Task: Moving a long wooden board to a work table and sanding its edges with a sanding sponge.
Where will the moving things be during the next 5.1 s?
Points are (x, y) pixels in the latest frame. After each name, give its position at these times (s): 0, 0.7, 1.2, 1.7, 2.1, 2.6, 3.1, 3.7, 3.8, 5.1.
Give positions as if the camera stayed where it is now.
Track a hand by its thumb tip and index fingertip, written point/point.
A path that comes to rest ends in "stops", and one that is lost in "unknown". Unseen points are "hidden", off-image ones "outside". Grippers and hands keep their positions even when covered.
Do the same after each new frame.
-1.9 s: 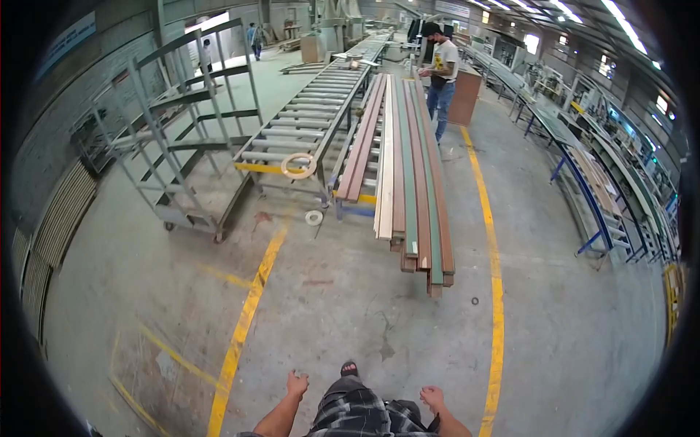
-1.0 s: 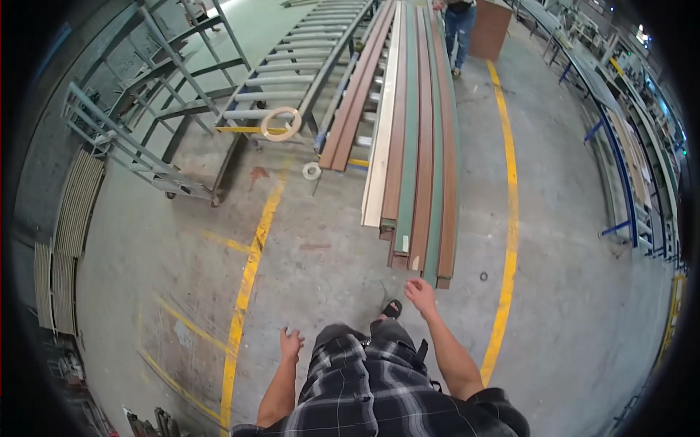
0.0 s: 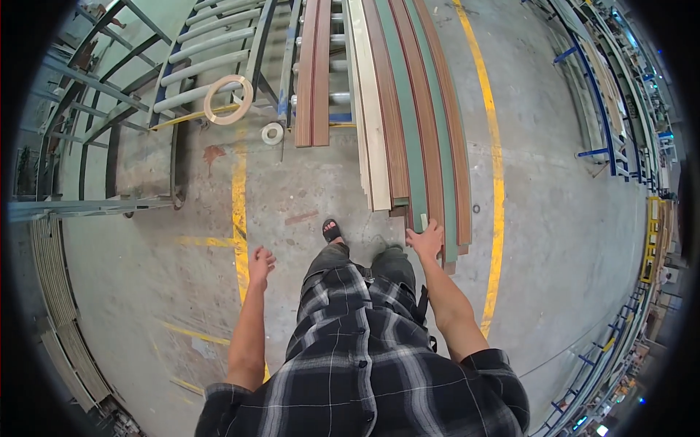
long wooden board with brown and green faces: (408, 111) (423, 108) (429, 100) (428, 93) (424, 91) (420, 101) (417, 130) (426, 140) (438, 148) (443, 98)
left hand: (266, 251)/(264, 246) (287, 268)/(284, 265) (293, 268)/(293, 266) (299, 267)/(297, 265) (300, 264)/(299, 261) (303, 268)/(301, 266) (276, 260)/(276, 257) (279, 268)/(277, 265) (282, 266)/(280, 263) (312, 247)/(307, 245)
right hand: (413, 232)/(434, 226) (425, 234)/(432, 219) (425, 229)/(428, 227) (422, 221)/(429, 227) (429, 227)/(429, 229) (436, 252)/(434, 260) (438, 225)/(425, 233) (440, 236)/(433, 241) (446, 236)/(438, 238) (422, 244)/(428, 228)

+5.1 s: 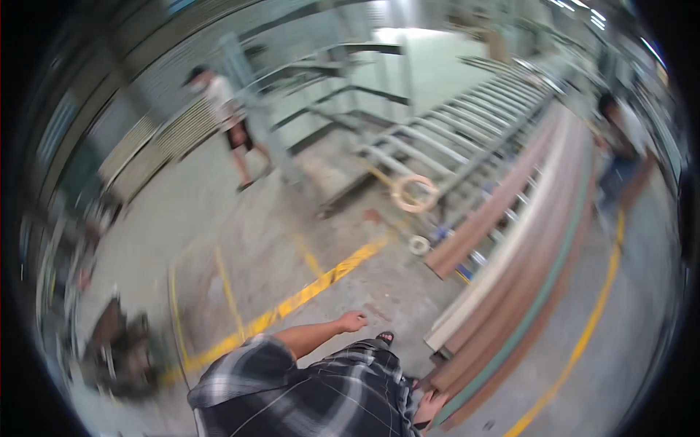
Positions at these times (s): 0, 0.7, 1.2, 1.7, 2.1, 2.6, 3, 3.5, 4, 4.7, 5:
long wooden board with brown and green faces: (532, 291) (518, 221) hidden hidden hidden hidden hidden hidden hidden hidden hidden
left hand: (364, 321)/(362, 319) (304, 339)/(304, 342) (245, 333)/(245, 336) (201, 331)/(200, 339) (152, 321)/(150, 330) (146, 315)/(143, 321) (154, 321)/(154, 329) (171, 321)/(175, 329) (144, 320)/(142, 332) (168, 323)/(172, 326) (162, 317)/(166, 319)
right hand: (431, 393)/(446, 386) (422, 361)/(433, 353) (329, 287)/(336, 281) (268, 255)/(269, 254) (195, 244)/(197, 244) (218, 252)/(220, 253) (170, 254)/(173, 254) (172, 257)/(175, 257) (163, 265)/(165, 265) (149, 273)/(151, 279) (147, 274)/(149, 279)

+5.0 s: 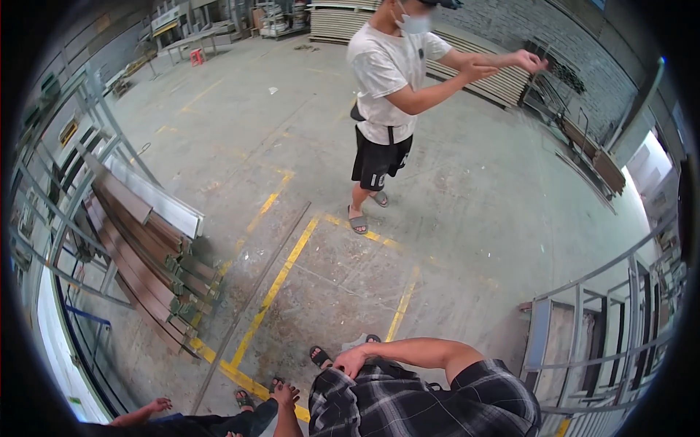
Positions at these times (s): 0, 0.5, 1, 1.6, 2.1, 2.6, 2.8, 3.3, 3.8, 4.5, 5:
left hand: (285, 382)/(287, 382) (325, 332)/(328, 323) (373, 316)/(366, 304) (400, 314)/(390, 304) (493, 276)/(487, 270) (486, 247)/(484, 248) (503, 244)/(498, 244) (549, 205)/(545, 202) (569, 220)/(565, 219) (608, 225)/(606, 225) (619, 237)/(616, 240)
right hand: (348, 386)/(337, 380) (372, 358)/(373, 357) (433, 400)/(433, 403) (451, 373)/(449, 376) (520, 343)/(517, 346) (525, 309)/(522, 316) (556, 255)/(554, 257) (566, 277)/(564, 279) (594, 259)/(592, 260) (604, 269)/(602, 271) (632, 265)/(631, 268)

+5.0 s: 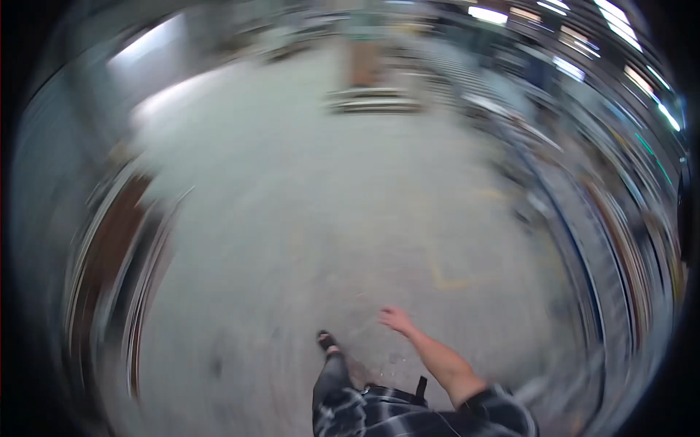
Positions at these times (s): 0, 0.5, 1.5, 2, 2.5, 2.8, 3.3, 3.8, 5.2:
left hand: (315, 404)/(319, 402) (249, 228)/(247, 226) (266, 132)/(264, 136) (268, 131)/(268, 135) (265, 102)/(264, 106) (265, 81)/(263, 83) (265, 83)/(261, 88) (273, 43)/(270, 45) (288, 32)/(288, 32)
right hand: (380, 318)/(381, 314) (380, 304)/(386, 308) (338, 150)/(340, 153) (315, 111)/(315, 113) (308, 95)/(310, 97) (311, 92)/(312, 93) (290, 64)/(290, 66) (275, 50)/(274, 51) (287, 39)/(287, 39)

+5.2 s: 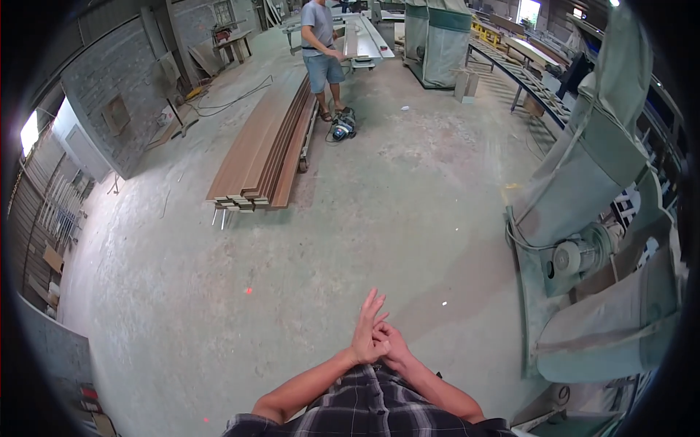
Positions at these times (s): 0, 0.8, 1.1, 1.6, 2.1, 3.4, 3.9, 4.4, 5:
left hand: (393, 345)/(380, 297) (456, 148)/(453, 125) (453, 109)/(448, 97) (428, 78)/(421, 70) (401, 92)/(391, 94) unknown
right hand: (373, 331)/(371, 329) (439, 163)/(436, 164) (439, 127)/(436, 129) (287, 67)/(284, 73) (396, 84)/(394, 88) (396, 105)/(395, 107) (403, 109)/(403, 110) (404, 108)/(404, 109) (377, 95)/(377, 103)

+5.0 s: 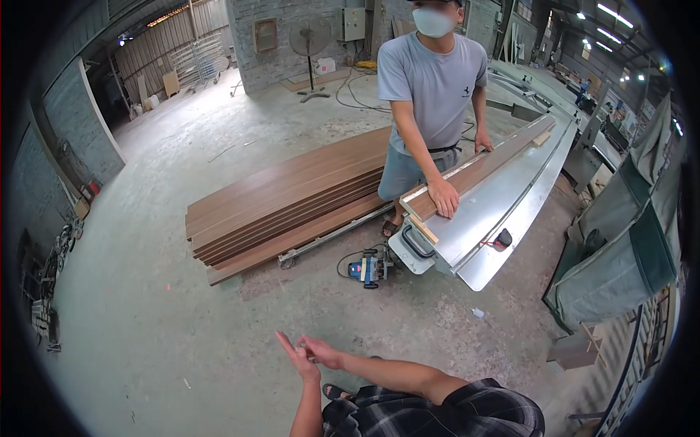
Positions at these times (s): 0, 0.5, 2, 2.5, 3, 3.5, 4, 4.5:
left hand: (301, 347)/(277, 333) (309, 364)/(282, 347) (133, 394)/(140, 383) (99, 365)/(105, 357) (66, 350)/(72, 339) (83, 367)/(91, 369) (68, 367)/(71, 362) (60, 357)/(60, 360)
right hand: (302, 339)/(295, 344) (302, 358)/(299, 358) (158, 395)/(156, 394) (115, 389)/(112, 378) (95, 344)/(100, 339) (65, 355)/(67, 354) (69, 365)/(66, 363) unknown

